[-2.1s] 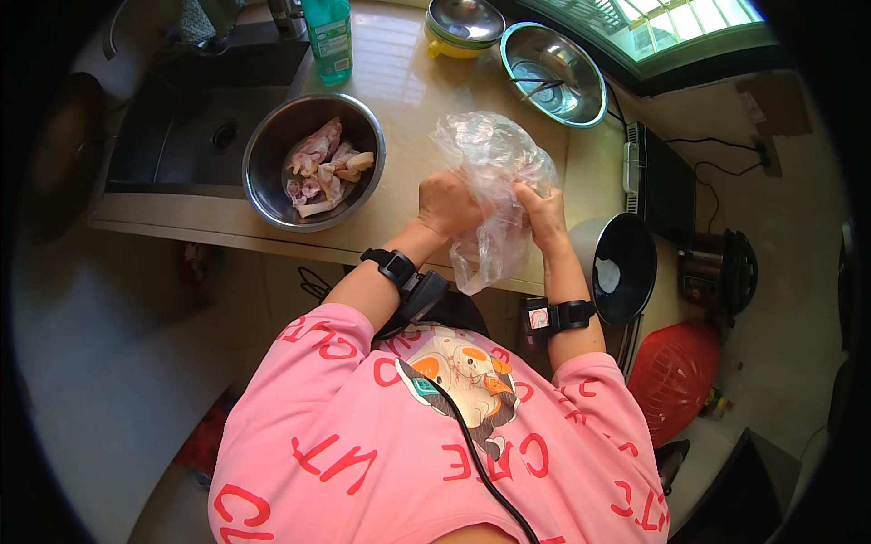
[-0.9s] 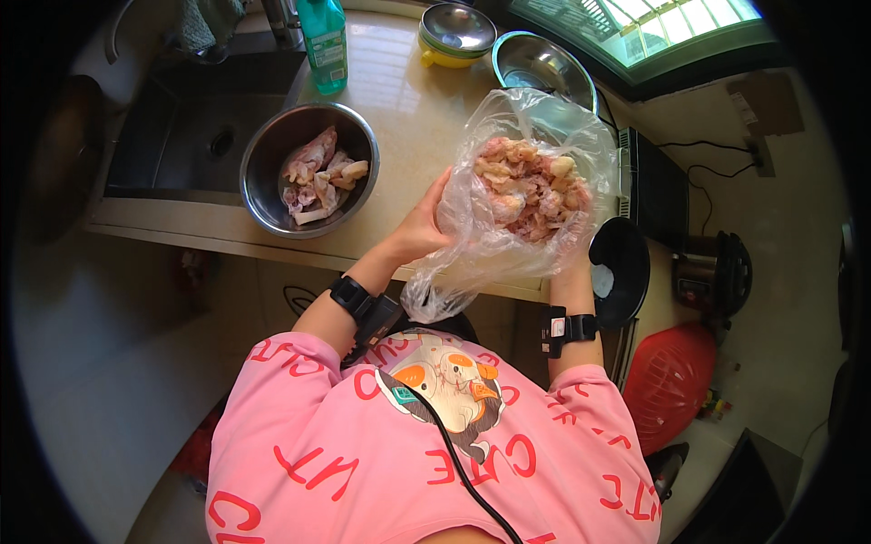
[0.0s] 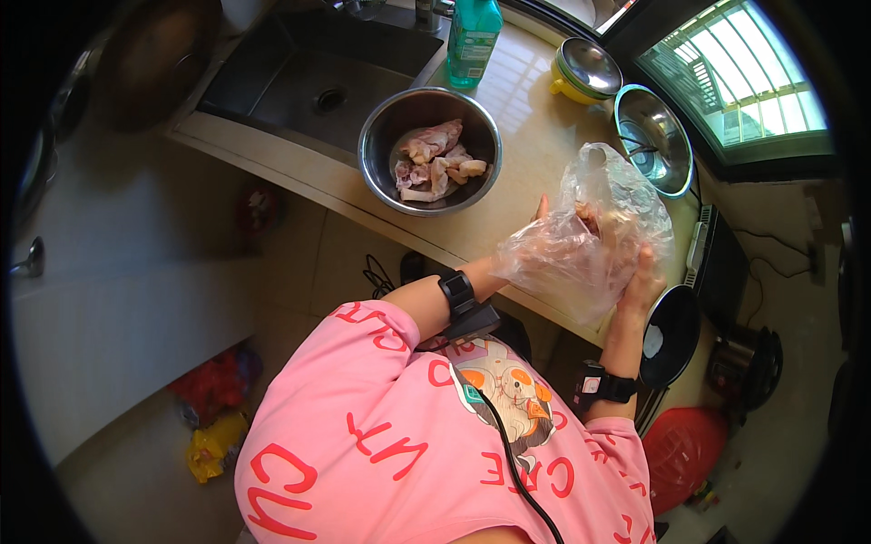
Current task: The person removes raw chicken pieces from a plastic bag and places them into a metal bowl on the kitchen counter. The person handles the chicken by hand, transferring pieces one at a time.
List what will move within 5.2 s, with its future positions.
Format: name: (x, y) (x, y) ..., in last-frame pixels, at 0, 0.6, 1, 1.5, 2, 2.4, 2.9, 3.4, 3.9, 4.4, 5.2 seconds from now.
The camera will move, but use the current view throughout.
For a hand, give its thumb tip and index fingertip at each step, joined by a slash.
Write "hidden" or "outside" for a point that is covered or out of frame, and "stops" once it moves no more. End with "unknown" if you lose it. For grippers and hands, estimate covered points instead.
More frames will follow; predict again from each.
clear plastic bag of raw chicken: (599, 234) (585, 218) (609, 221) (621, 230) (578, 248) (567, 250) (554, 243) (554, 234) (557, 238) (557, 236) (561, 222)
left hand: (560, 200)/(593, 213) (559, 214)/(590, 233) (532, 201)/(575, 225) (521, 199)/(559, 211) (512, 205)/(546, 218) (525, 212)/(555, 225) (532, 223)/(557, 232) (528, 229)/(554, 237) (536, 235)/(560, 240) (530, 244)/(554, 249) (537, 211)/(547, 223)
right hand: (643, 243)/(643, 233) (572, 245)/(594, 225) (644, 230)/(652, 226) (668, 251)/(650, 229) (642, 252)/(620, 236) (646, 284)/(599, 244) (570, 267)/(567, 251) (572, 259)/(603, 249) (572, 257)/(596, 249) (567, 262)/(607, 245) (583, 267)/(572, 255)

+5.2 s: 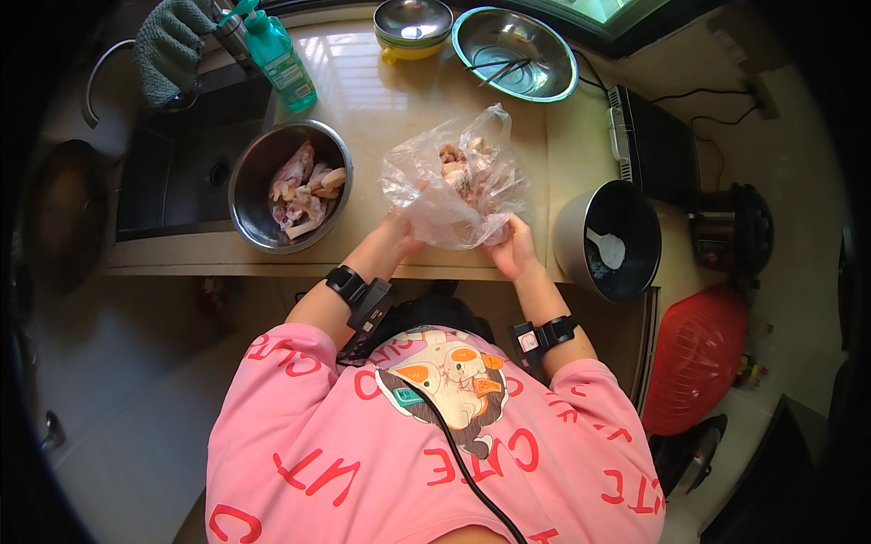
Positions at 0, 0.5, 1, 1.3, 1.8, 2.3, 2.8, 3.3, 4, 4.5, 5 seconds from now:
clear plastic bag of raw chicken: (457, 180) (464, 175) (472, 199) (476, 197) (476, 201) (470, 198) (470, 199) (473, 191) (472, 203) (479, 181) (489, 180)
small raw chicken piece: hidden hidden (488, 240) (488, 240) (488, 240) (485, 238) (490, 229) (321, 190) (331, 203) stops
left hand: (426, 182)/(445, 188) (449, 248)/(461, 229) (433, 282)/(437, 251) (453, 305)/(461, 275) (446, 291)/(445, 268) (436, 273)/(438, 252) (428, 256)/(422, 206) (419, 260)/(421, 235) (407, 195)/(406, 183) (449, 201)/(414, 154) (471, 202)/(441, 142)
right hand: (500, 212)/(486, 205) (485, 209)/(509, 186) (561, 227)/(563, 219) (484, 256)/(489, 254) (505, 257)/(522, 242) (480, 252)/(497, 240) (484, 237)/(504, 228) (331, 220)/(337, 189) (542, 243)/(532, 233) (479, 190)/(504, 181) (483, 190)/(496, 180)

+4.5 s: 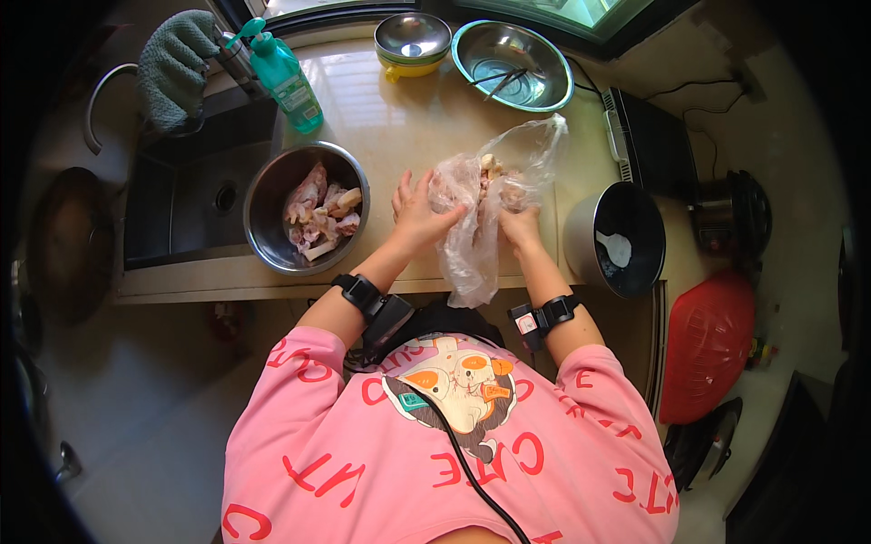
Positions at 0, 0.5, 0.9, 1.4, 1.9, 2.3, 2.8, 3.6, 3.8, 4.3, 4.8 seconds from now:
clear plastic bag of raw chicken: (487, 193) (497, 191) (498, 191) (495, 201) (485, 201) (484, 201) (486, 204) (480, 215) (476, 218) (477, 210) (479, 208)
left hand: (461, 214)/(423, 170) (482, 214)/(449, 157) (485, 211)/(452, 156) (491, 223)/(441, 172) (475, 223)/(435, 172) (474, 223)/(435, 171) (470, 229)/(439, 171) (407, 231)/(403, 197) (413, 238)/(413, 199) (468, 231)/(416, 185) (458, 231)/(417, 190)
right hand: (487, 201)/(510, 190) (492, 201)/(502, 190) (496, 201)/(500, 190) (496, 205)/(503, 206) (482, 214)/(528, 199) (478, 207)/(520, 194) (481, 219)/(515, 199) (533, 217)/(510, 222) (512, 201)/(494, 215) (489, 203)/(469, 207) (494, 210)/(473, 205)

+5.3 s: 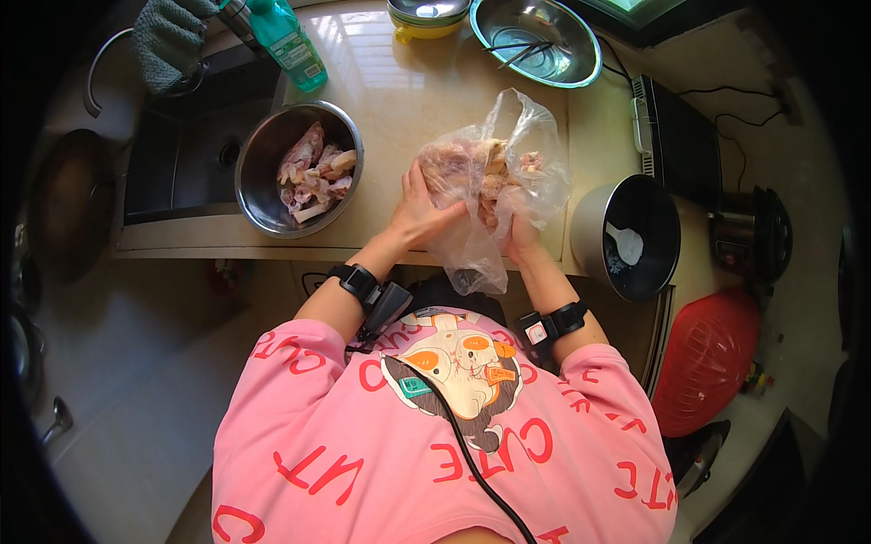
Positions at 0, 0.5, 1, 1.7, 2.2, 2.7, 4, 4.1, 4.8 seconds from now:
clear plastic bag of raw chicken: (490, 182) (507, 181) (515, 191) (498, 199) (506, 181) (500, 182) (500, 165) (496, 165) (496, 179)
left hand: (460, 200)/(421, 154) (383, 165)/(430, 142) (467, 189)/(472, 178) (460, 193)/(468, 189) (466, 191)/(459, 179) (468, 198)/(461, 166) (467, 165)/(459, 163) (461, 161)/(456, 162) (455, 195)/(470, 167)
right hand: (508, 184)/(486, 180) (545, 183)/(519, 172) (526, 202)/(522, 181) (515, 193)/(500, 183) (511, 161)/(514, 154) (512, 165)/(501, 155) (498, 157)/(502, 141) (504, 156)/(508, 141) (549, 151)/(516, 139)

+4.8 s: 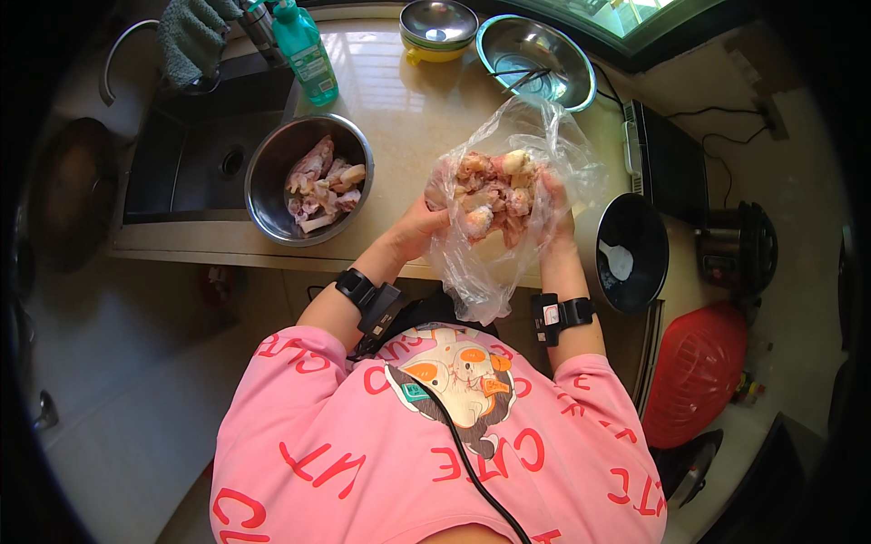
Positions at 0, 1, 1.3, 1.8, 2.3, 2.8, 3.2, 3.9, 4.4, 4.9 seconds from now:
left hand: (461, 211)/(474, 185) (463, 204)/(445, 158) (480, 226)/(440, 159) (462, 206)/(445, 169) (428, 173)/(443, 169) (402, 179)/(457, 178) (446, 189)/(466, 184) (480, 216)/(452, 175) (485, 222)/(473, 188) (495, 210)/(471, 191)
right hand: (548, 172)/(517, 160) (533, 182)/(518, 168) (529, 186)/(516, 177) (518, 207)/(515, 189) (537, 204)/(532, 191) (569, 200)/(539, 187) (573, 204)/(541, 183) (555, 182)/(516, 170) (545, 194)/(512, 188) (525, 191)/(517, 187)

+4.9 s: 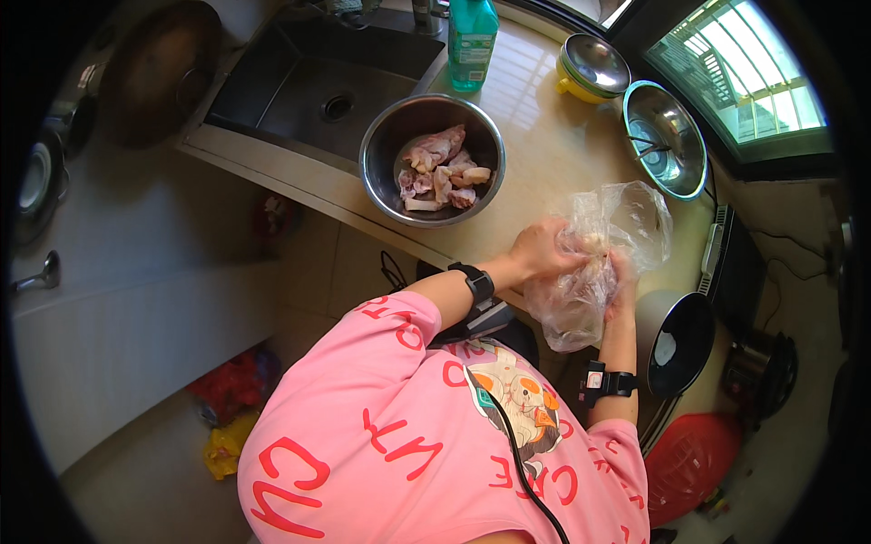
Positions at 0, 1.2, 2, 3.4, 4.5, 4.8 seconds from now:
clear plastic bag of raw chicken: (591, 261) (599, 248) (574, 279) (565, 262) (572, 253) (569, 251)
left hand: (585, 260)/(568, 233) (573, 235)/(554, 207) (550, 274)/(566, 224) (533, 208)/(546, 207) (497, 229)/(515, 210) (482, 204)/(514, 217)
right hand: (613, 253)/(605, 245) (659, 266)/(623, 235) (580, 296)/(553, 301) (611, 279)/(573, 276) (622, 296)/(614, 280) (610, 293)/(613, 277)

